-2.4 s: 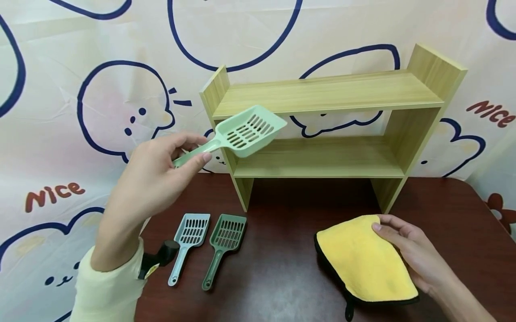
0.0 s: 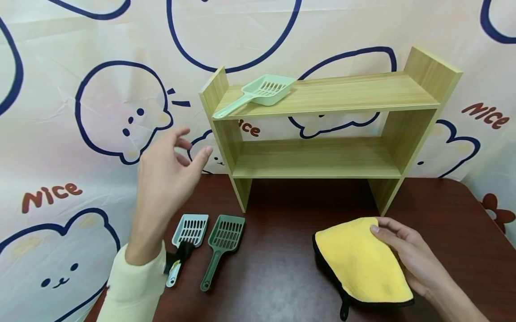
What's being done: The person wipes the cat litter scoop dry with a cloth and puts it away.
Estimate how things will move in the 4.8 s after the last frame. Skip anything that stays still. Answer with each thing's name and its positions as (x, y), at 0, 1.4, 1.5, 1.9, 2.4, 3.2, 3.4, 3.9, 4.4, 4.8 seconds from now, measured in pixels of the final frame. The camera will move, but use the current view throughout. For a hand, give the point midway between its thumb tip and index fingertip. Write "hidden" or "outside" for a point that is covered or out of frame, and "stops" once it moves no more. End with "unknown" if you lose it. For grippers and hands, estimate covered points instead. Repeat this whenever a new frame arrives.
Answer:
dark green litter scoop: (223, 242) (223, 242) (223, 242) (225, 240) (232, 240) (266, 217) (275, 216) (303, 214) (309, 208) (310, 208)
yellow cloth with black edge: (361, 263) (365, 255) (365, 255) (364, 255) (365, 254) (376, 238) (378, 239) (351, 247) (352, 235) (352, 236)
left hand: (196, 138) (210, 254) (210, 256) (212, 262) (210, 255) (242, 228) (253, 225) (282, 226) (290, 225) (293, 224)
right hand: (364, 227) (369, 221) (369, 221) (368, 221) (369, 220) (383, 205) (384, 201) (354, 204) (354, 200) (351, 199)

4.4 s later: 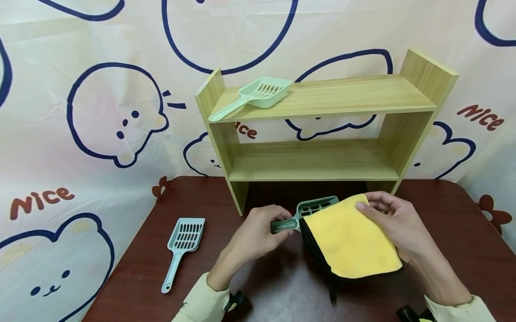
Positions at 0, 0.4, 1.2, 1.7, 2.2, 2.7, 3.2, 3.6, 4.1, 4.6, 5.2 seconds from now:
dark green litter scoop: (307, 212) (309, 211) (312, 216) (313, 227) (313, 218) (312, 221) (316, 223) (316, 225) (314, 218) (311, 221) (296, 213)
yellow cloth with black edge: (350, 238) (350, 238) (344, 244) (340, 256) (340, 250) (356, 238) (347, 247) (341, 254) (345, 247) (358, 236) (366, 226)
left hand: (288, 228) (291, 227) (296, 232) (300, 236) (297, 232) (294, 230) (299, 236) (304, 238) (297, 233) (289, 228) (273, 220)
right hand: (352, 202) (349, 201) (339, 209) (324, 219) (336, 215) (354, 203) (339, 211) (328, 218) (341, 210) (356, 201) (373, 193)

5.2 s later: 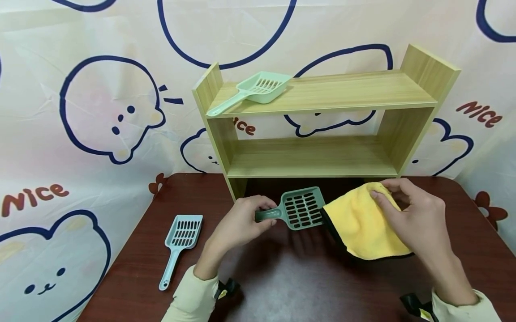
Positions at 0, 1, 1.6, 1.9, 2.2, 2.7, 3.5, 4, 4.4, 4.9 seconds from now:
dark green litter scoop: (294, 210) (301, 206) (312, 206) (317, 205) (319, 204) (318, 204) (310, 207) (314, 207) (317, 206) (319, 207)
yellow cloth with black edge: (364, 223) (361, 225) (355, 227) (349, 232) (342, 234) (339, 235) (363, 223) (353, 229) (342, 237) (342, 240)
left hand: (272, 217) (276, 214) (286, 216) (289, 214) (292, 212) (291, 213) (283, 215) (286, 215) (290, 215) (291, 216)
right hand: (373, 190) (364, 190) (356, 191) (349, 193) (345, 194) (343, 196) (364, 189) (353, 193) (344, 197) (341, 198)

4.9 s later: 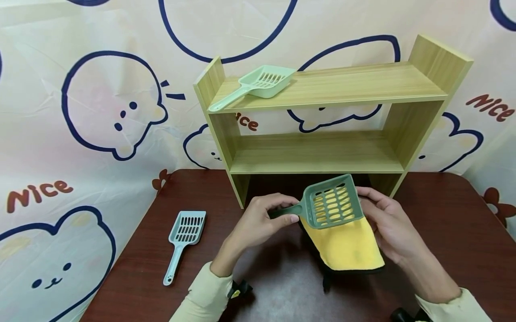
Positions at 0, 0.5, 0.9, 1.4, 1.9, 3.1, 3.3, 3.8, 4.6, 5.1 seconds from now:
dark green litter scoop: (322, 204) (322, 205) (317, 206) (308, 212) (308, 218) (314, 222) (319, 222) (324, 224) (312, 217) (318, 221)
yellow cloth with black edge: (346, 237) (352, 235) (367, 223) (364, 216) (362, 216) (359, 219) (360, 226) (345, 249) (360, 221) (360, 230)
left hand: (295, 214) (293, 214) (289, 214) (281, 216) (281, 220) (287, 223) (291, 224) (295, 226) (286, 220) (291, 223)
right hand: (346, 195) (349, 195) (364, 189) (370, 187) (367, 189) (360, 191) (353, 194) (345, 200) (364, 191) (353, 196)

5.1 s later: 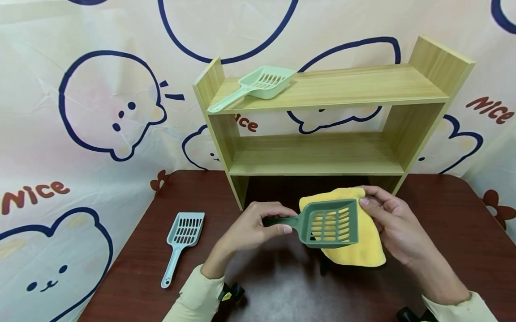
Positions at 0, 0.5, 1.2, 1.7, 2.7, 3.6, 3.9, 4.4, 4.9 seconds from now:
dark green litter scoop: (318, 223) (321, 226) (310, 218) (302, 210) (303, 195) (299, 195) (300, 195) (307, 195) (296, 190)
yellow cloth with black edge: (360, 233) (348, 254) (365, 229) (365, 231) (332, 242) (346, 236) (339, 238) (328, 247) (347, 231)
left hand: (291, 225) (293, 227) (283, 221) (275, 214) (279, 205) (274, 205) (276, 205) (282, 206) (272, 201)
right hand: (353, 198) (346, 202) (360, 194) (363, 195) (333, 210) (351, 200) (345, 204) (330, 213) (352, 200)

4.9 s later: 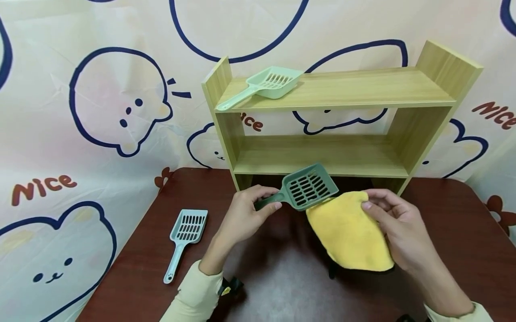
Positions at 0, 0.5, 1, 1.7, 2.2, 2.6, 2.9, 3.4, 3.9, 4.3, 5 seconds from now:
dark green litter scoop: (301, 190) (294, 186) (288, 183) (291, 182) (291, 173) (297, 165) (309, 145) (312, 94) (307, 88) stops
yellow cloth with black edge: (351, 232) (366, 225) (367, 225) (369, 225) (371, 224) (372, 231) (373, 236) stops
left hand: (276, 200) (268, 198) (263, 199) (262, 199) (261, 193) (262, 183) (265, 163) (276, 113) (280, 100) (281, 94) (268, 110)
right hand: (357, 200) (373, 190) (375, 190) (378, 190) (379, 190) (380, 196) (381, 200) stops

